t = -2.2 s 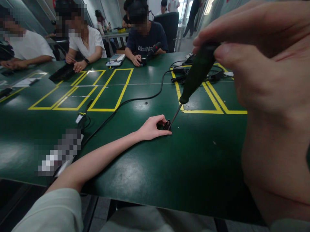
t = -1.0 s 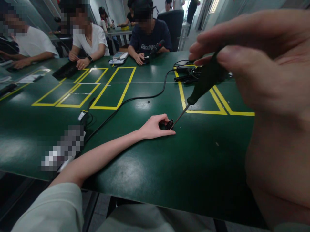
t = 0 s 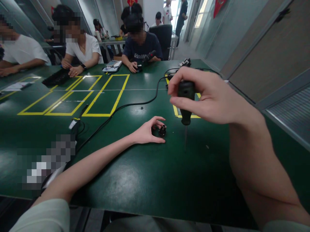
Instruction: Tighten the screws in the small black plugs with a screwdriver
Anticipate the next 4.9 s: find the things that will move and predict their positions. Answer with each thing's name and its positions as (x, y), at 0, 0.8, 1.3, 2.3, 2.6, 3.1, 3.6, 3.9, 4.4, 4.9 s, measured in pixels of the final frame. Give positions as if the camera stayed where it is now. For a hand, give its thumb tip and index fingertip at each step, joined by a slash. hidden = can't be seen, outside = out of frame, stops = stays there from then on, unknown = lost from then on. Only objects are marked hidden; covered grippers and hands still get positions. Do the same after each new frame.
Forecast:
screwdriver with dark green handle: (186, 112) (187, 98) (184, 98) (179, 99) (178, 98) (179, 99) (177, 99) (176, 97) (178, 96) (178, 99)
left hand: (165, 143)/(165, 124) (166, 139)/(163, 133) stops
right hand: (170, 102)/(172, 96) (178, 78)/(188, 74) (174, 80)/(185, 79) (176, 82)/(167, 67) (183, 83)/(168, 66) (187, 73)/(174, 58) (183, 75)/(177, 59) (184, 75)/(177, 61) (187, 73)/(179, 61) (186, 75)/(178, 64)

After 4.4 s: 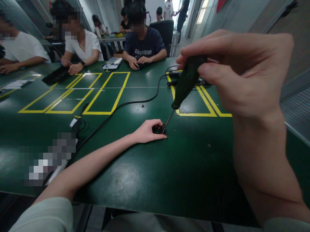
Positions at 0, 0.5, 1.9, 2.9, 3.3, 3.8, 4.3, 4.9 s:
right hand: (192, 67)/(185, 54) (191, 70)/(183, 57) (194, 69)/(186, 54) (195, 65)/(186, 51) (191, 67)/(184, 48) (190, 70)/(185, 52) (179, 84)/(176, 46) (186, 77)/(178, 48)

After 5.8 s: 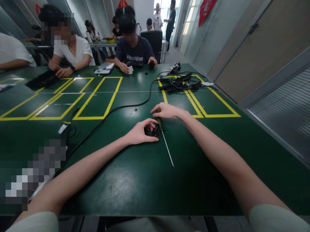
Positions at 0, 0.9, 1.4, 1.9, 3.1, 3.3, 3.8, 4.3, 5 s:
small black plug: (152, 131) (156, 130) (155, 122) (141, 126) (143, 132) (143, 132) (146, 133) (144, 131) (106, 115)
round plug insert with silver ring: hidden (156, 134) (156, 134) (156, 134) (156, 134) (156, 134) (155, 133) (152, 131) (112, 115)
left hand: (159, 140)/(159, 126) (156, 135)/(158, 130) (156, 126)/(158, 120) (142, 129)/(144, 124) (145, 147)/(148, 122) (146, 146)/(149, 122) (154, 143)/(156, 127) (153, 138)/(151, 133) (116, 119)/(113, 115)
right hand: (150, 115)/(152, 113) (146, 114)/(148, 114) (146, 115)/(148, 114) (145, 114)/(148, 114) (149, 119)/(150, 117) stops

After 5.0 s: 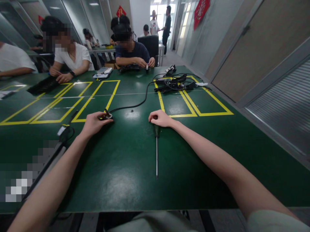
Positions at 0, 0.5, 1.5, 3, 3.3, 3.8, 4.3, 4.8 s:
screwdriver with dark green handle: (157, 137) (156, 137) (156, 136) (155, 137) (155, 136) (156, 135) (163, 135) (167, 96)
small black plug: (103, 117) (87, 116) (75, 107) (86, 112) (87, 114) (92, 113) (140, 122) (147, 128)
round plug insert with silver ring: (108, 116) (93, 115) (93, 116) hidden hidden hidden hidden hidden
left hand: (113, 120)/(110, 117) (98, 117)/(93, 115) (87, 107)/(80, 102) (95, 113)/(83, 102) (96, 115)/(87, 105) (101, 115)/(93, 106) (145, 128)/(141, 116) (155, 136)/(151, 126)
right hand: (146, 122)/(147, 120) (146, 122)/(147, 119) (146, 122)/(147, 119) (145, 122)/(146, 119) (145, 122)/(146, 119) (147, 120)/(149, 117) (150, 123)/(148, 123) (172, 73)/(164, 62)

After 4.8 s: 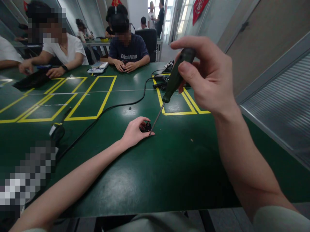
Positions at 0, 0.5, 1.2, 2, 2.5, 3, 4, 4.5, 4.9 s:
screwdriver with dark green handle: (170, 92) (165, 90) (161, 91) stops
left hand: (154, 134)/(149, 124) (155, 135)/(145, 129) (154, 131)/(141, 127) stops
right hand: (177, 65)/(167, 52) (171, 71)/(162, 54) (160, 80)/(159, 52) (165, 78)/(159, 61) (166, 75)/(163, 52) (167, 74)/(164, 55) (170, 71)/(164, 53) (167, 74)/(164, 55) (165, 76)/(163, 55)

